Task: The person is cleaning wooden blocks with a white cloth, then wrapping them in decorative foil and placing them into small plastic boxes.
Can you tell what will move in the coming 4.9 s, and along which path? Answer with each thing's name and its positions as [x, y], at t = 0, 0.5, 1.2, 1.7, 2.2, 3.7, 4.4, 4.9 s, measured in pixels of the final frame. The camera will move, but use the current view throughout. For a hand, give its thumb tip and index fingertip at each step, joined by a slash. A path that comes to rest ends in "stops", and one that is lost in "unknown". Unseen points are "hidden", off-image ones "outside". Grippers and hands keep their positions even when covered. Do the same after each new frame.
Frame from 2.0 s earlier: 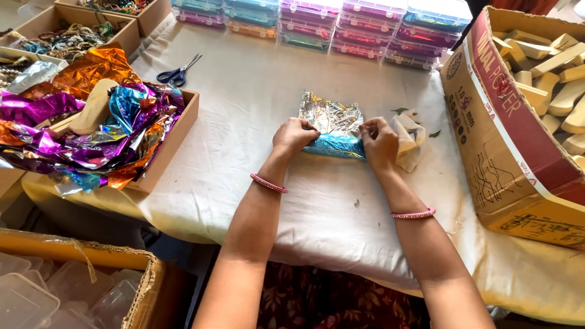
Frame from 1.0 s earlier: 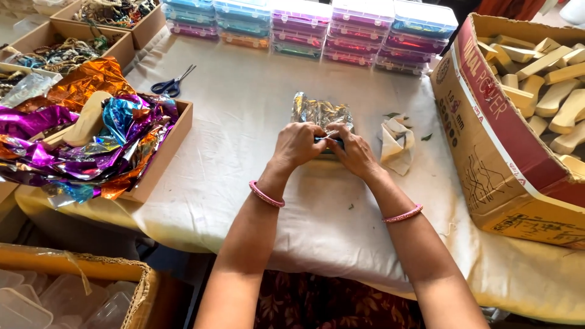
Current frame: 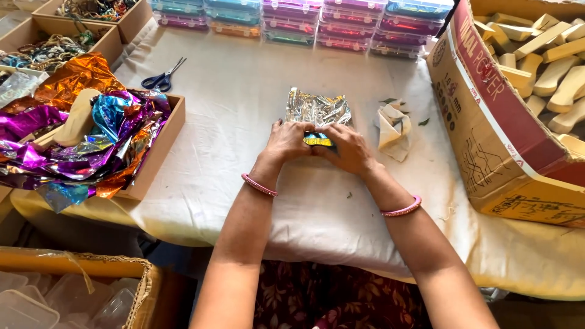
left hand: [318, 155]/[316, 131] [320, 157]/[323, 121] [321, 145]/[314, 133] [320, 137]/[309, 131] [325, 141]/[316, 138] [316, 139]/[305, 115] [315, 135]/[309, 131] [305, 126]/[299, 117]
right hand: [316, 151]/[318, 129] [324, 151]/[325, 127] [325, 145]/[328, 133] [329, 135]/[332, 131] [336, 124]/[356, 104] [324, 144]/[326, 134] [323, 156]/[326, 131] [331, 139]/[332, 121]

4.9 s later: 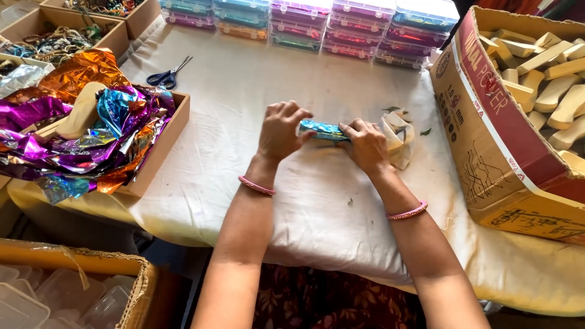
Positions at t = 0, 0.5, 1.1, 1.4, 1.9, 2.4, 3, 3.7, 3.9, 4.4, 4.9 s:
left hand: [313, 129]/[307, 120] [322, 142]/[324, 128] [314, 141]/[318, 134] [324, 148]/[324, 128] [320, 146]/[324, 134] [321, 142]/[324, 135] [319, 136]/[321, 135] [321, 134]/[323, 127] [322, 134]/[324, 126] [292, 132]/[293, 136] unknown
right hand: [338, 144]/[339, 125] [335, 143]/[342, 134] [334, 143]/[339, 125] [336, 144]/[335, 134] [333, 145]/[333, 130] [337, 146]/[334, 139] [336, 147]/[332, 134] [337, 143]/[335, 129] [335, 143]/[333, 125] [342, 140]/[337, 128] [340, 139]/[337, 128]

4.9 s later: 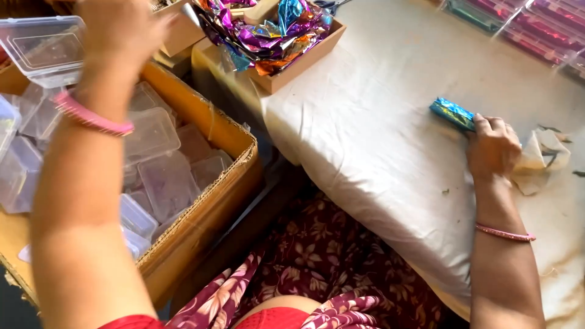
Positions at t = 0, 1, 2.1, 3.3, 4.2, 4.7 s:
blue foil-wrapped block: [468, 120] [483, 126] [574, 124] [564, 100] [509, 113] [489, 122]
clear plastic hinged box: hidden [265, 19] [467, 151] [485, 117] [482, 131] [488, 131]
right hand: [470, 132]/[475, 120] [483, 135]/[490, 123] [564, 130]/[575, 128] [554, 121]/outside [505, 126]/[526, 110] [488, 138]/[500, 120]

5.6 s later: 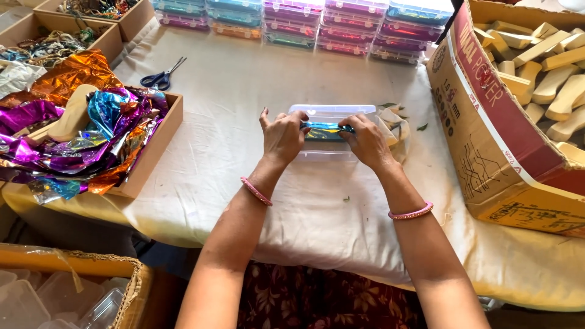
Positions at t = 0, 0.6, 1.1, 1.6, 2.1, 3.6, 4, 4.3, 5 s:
blue foil-wrapped block: [324, 132] [326, 130] [327, 127] [329, 125] [338, 82] stops
left hand: [310, 128]/[308, 121] [303, 116]/[303, 120] [305, 119]/[305, 119] [307, 119]/[304, 126] [311, 108]/[299, 115] [298, 108]/[295, 109] [290, 104]/[292, 110] [290, 104]/[291, 110] [295, 105]/[294, 111]
right hand: [341, 132]/[340, 121] [340, 123]/[341, 120] [343, 123]/[346, 117] [341, 127]/[354, 117] [380, 113]/[385, 109] outside outside outside outside

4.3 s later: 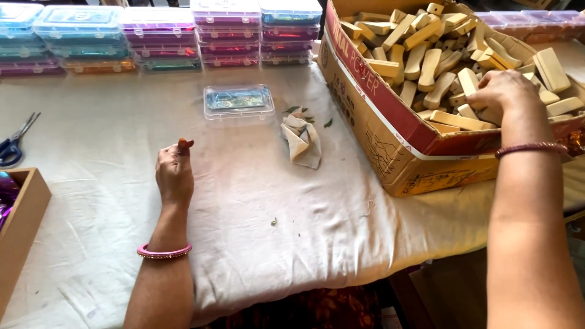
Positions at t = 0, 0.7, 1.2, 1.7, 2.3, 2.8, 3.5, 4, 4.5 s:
white cloth: [301, 140] [301, 140] [301, 140] [301, 140] [301, 140] [301, 140] [238, 160] [231, 154] [246, 185]
wooden block: [470, 85] [486, 80] [481, 86] [486, 67] [496, 19] [204, 143] [158, 146] [193, 154] [238, 177]
wooden block: hidden [481, 106] [471, 96] [475, 70] [469, 57] [178, 195] [74, 276] stops
left hand: [181, 141]/[189, 144] [188, 141]/[193, 144] [189, 139]/[191, 145] [209, 147]/[205, 147] [224, 160]/[217, 151] [202, 144]/[214, 137] [165, 145]/[136, 130] [174, 139]/[175, 124] [234, 160]/[248, 148]
right hand: [464, 99]/[480, 86] [479, 98]/[503, 107] [468, 104]/[485, 101] [467, 86]/[494, 71] [440, 75]/[466, 48] [220, 156]/[222, 138] [256, 159]/[247, 154] [237, 168]/[236, 161] [246, 157]/[238, 140]

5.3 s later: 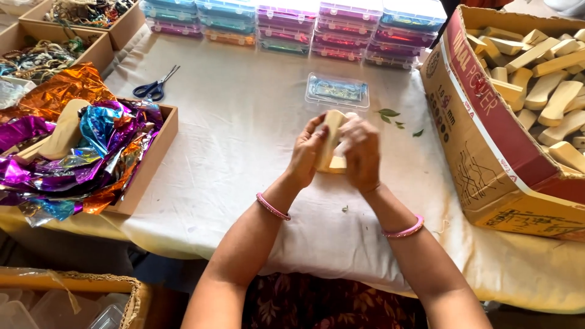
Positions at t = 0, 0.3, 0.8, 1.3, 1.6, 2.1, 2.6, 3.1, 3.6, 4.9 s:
white cloth: [348, 133] [344, 137] [334, 134] [335, 135] [365, 143] [370, 125] [345, 131] [333, 131] [338, 170] [348, 132]
wooden block: [329, 140] [333, 158] [328, 161] [341, 152] [349, 147] [352, 150] [335, 163] [351, 131] [308, 127] [310, 142]
left hand: [326, 130]/[334, 118] [334, 134]/[347, 133] [327, 134]/[342, 134] [327, 128]/[342, 122] [352, 140]/[353, 127] [352, 138]/[360, 134] [340, 136]/[352, 139] [331, 130]/[346, 128] [314, 129]/[305, 119] [338, 137]/[348, 137]
right hand: [346, 140]/[343, 130] [340, 144]/[338, 127] [330, 148]/[330, 129] [332, 147]/[331, 130] [375, 125]/[367, 117] [376, 124]/[369, 122] [341, 145]/[339, 123] [321, 163]/[322, 129] [331, 171]/[326, 147] [343, 144]/[343, 123]

